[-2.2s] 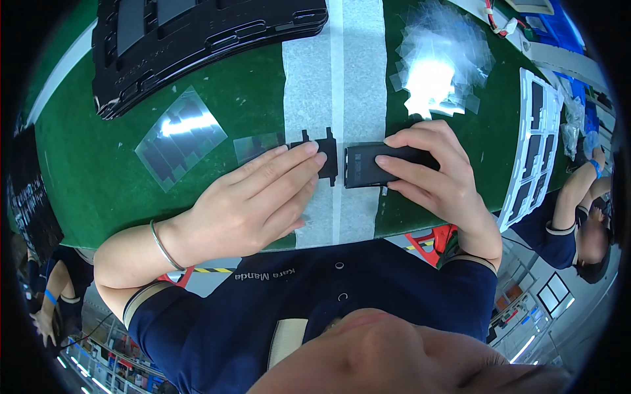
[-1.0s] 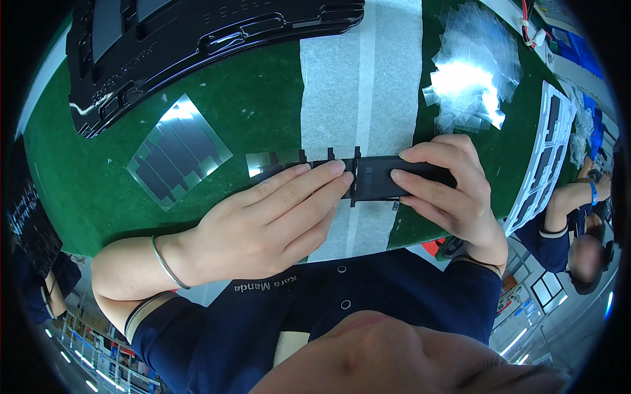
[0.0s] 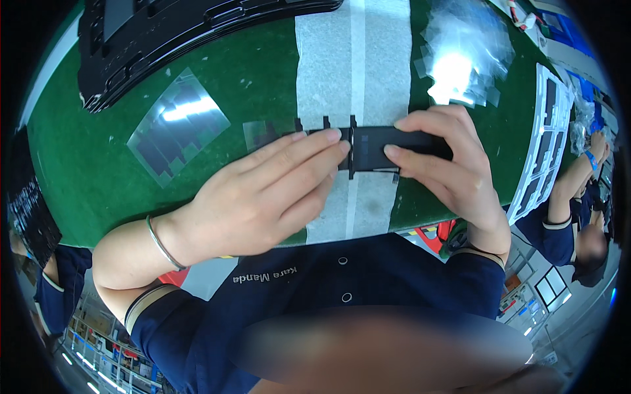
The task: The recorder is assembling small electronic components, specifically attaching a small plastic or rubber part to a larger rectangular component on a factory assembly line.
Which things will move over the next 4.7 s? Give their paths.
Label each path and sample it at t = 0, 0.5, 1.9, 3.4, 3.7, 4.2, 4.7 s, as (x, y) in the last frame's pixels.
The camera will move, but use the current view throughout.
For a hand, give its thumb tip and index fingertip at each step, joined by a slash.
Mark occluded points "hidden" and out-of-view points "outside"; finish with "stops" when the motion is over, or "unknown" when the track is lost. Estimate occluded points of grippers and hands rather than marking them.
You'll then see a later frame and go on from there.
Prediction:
black rectangular battery: (398, 148) (409, 314) (375, 385) (378, 375) (382, 386) (379, 370) (367, 378)
clear film sheet with black stickers: (298, 136) (363, 80) (398, 157) stops
left hand: (301, 208)/(322, 170) (329, 229)/(332, 195) (337, 260)/(336, 265) (345, 240)/(356, 225) (348, 239)/(360, 229) (346, 238)/(348, 223) (342, 241)/(357, 240)
right hand: (411, 170)/(395, 146) (389, 202)/(392, 184) (362, 252)/(369, 255) (360, 241)/(380, 226) (368, 248)/(391, 240) (359, 252)/(369, 228) (362, 242)/(374, 234)

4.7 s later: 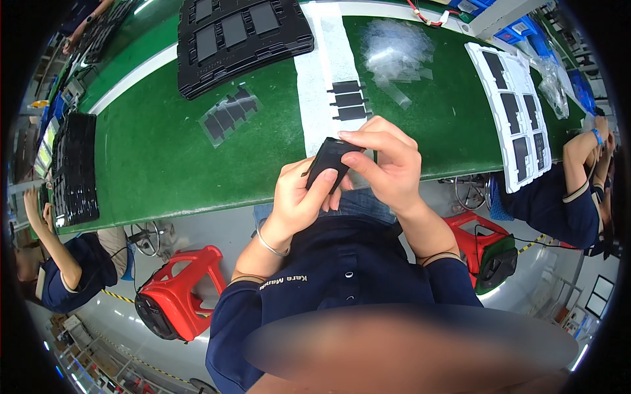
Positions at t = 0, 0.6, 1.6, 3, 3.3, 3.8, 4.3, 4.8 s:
black rectangular battery: (329, 165) (331, 166) (326, 163) outside stops
clear film sheet with black stickers: (348, 100) (348, 100) (348, 100) (328, 138) (326, 171) (326, 106) (327, 122) (327, 122)
small clear backing strip: hidden hidden hidden hidden hidden (338, 85) (390, 50) hidden
left hand: (331, 167)/(347, 176) (326, 168)/(346, 175) (322, 163)/(343, 163) (230, 2)/outside (295, 40)/(302, 20) (332, 97)/(332, 94) (316, 102)/(322, 80) (213, 12)/outside
right hand: (343, 159)/(341, 135) (351, 156)/(354, 147) (351, 125)/(346, 142) (348, 188)/(340, 159) (355, 182)/(350, 175) (341, 92)/(347, 87) (391, 53)/(396, 41) (377, 61)/(377, 41)

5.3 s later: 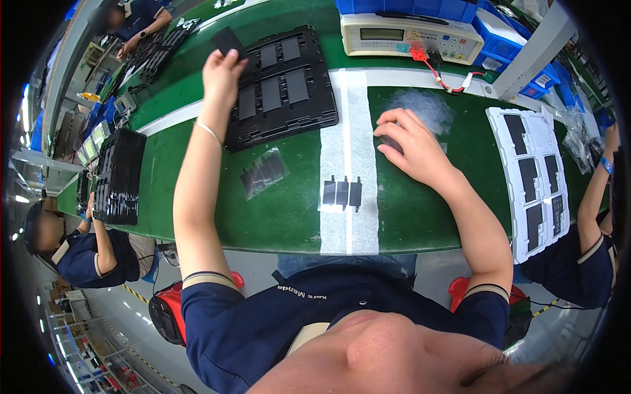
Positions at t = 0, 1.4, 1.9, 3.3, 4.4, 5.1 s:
black rectangular battery: (229, 46) (334, 189) (336, 187) (385, 189) hidden (381, 194)
left hand: (240, 53)/(236, 52) (342, 202)/(358, 203) (342, 198)/(360, 198) (317, 229)/(335, 202) (324, 221)/(334, 210) (322, 220)/(334, 206)
right hand: (384, 147)/(382, 135) (367, 161)/(326, 147) (367, 152)/(335, 147) (398, 212)/(386, 187) unknown

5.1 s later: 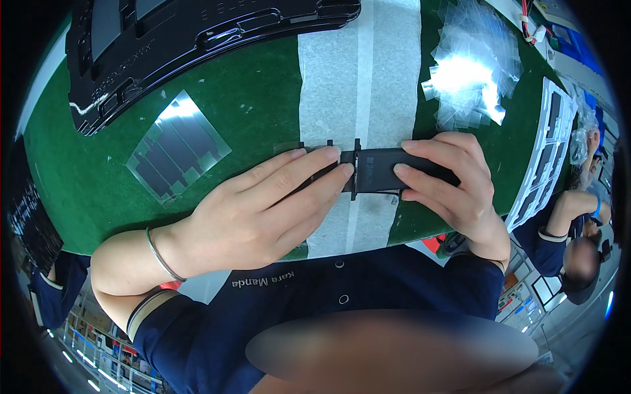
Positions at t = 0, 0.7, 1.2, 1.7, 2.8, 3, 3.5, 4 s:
black rectangular battery: (401, 169) (393, 197) (342, 288) (346, 280) (363, 267) (353, 263) (359, 266) (359, 271)
clear film sheet with black stickers: (317, 161) (328, 149) (368, 276) (398, 237) stops
left hand: (299, 211)/(321, 190) (317, 264)/(328, 240) (335, 285)/(336, 276) (340, 283)/(345, 276) (356, 271)/(353, 258) (342, 261)/(347, 252) (354, 252)/(360, 263) (353, 278)/(365, 257)
right hand: (411, 196)/(403, 168) (395, 216)/(403, 201) (384, 290)/(383, 272) (357, 272)/(364, 254) (359, 258)/(376, 248) (360, 267)/(383, 253) (345, 281)/(383, 268) (376, 275)/(386, 262)

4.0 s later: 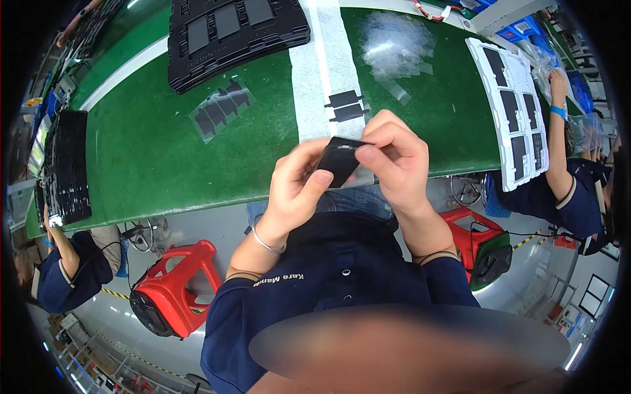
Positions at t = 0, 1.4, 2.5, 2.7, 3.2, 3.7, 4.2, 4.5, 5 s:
black rectangular battery: (338, 163) (326, 164) (331, 168) (317, 156) (322, 160) (327, 161) (308, 123) (181, 13) outside
left hand: (333, 165)/(344, 159) (321, 162)/(336, 174) (320, 166)/(337, 180) (307, 157)/(332, 162) (311, 159)/(336, 167) (319, 163)/(340, 170) (293, 140)/(300, 135) (186, 15)/(185, 8) (193, 9)/(193, 3)
right hand: (352, 162)/(355, 144) (343, 136)/(351, 141) (348, 105)/(336, 133) (353, 107)/(335, 132) (342, 132)/(343, 141) (328, 125)/(334, 141) (322, 98)/(326, 102) (347, 77)/(344, 77) (347, 96)/(345, 95)

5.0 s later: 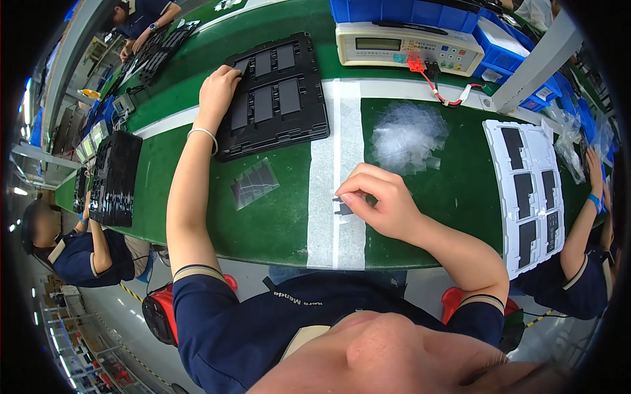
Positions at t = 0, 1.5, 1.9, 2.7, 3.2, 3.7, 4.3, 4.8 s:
black rectangular battery: hidden hidden (272, 46) (284, 57) (284, 57) (284, 57) (277, 42) (339, 175)
clear film sheet with black stickers: (345, 204) hidden (347, 206) (303, 192) (310, 203) (324, 218) stops
black plastic tray: hidden (262, 11) (265, 92) (272, 97) stops
small clear backing strip: hidden hidden hidden hidden (325, 190) (398, 131) hidden hidden
left hand: (238, 79)/(238, 73) (202, 36)/(197, 25) (213, 102)/(206, 87) (222, 111)/(217, 91) (316, 204)/(320, 197) (314, 169)/(321, 150) (274, 48)/(278, 40) (322, 190)/(339, 180)
right hand: (345, 197)/(343, 196) (336, 216)/(338, 214) (351, 204)/(351, 193) (336, 196)/(327, 197) (325, 199)/(332, 194) (399, 138)/(398, 118) (368, 158)/(364, 137) (354, 153)/(350, 168)

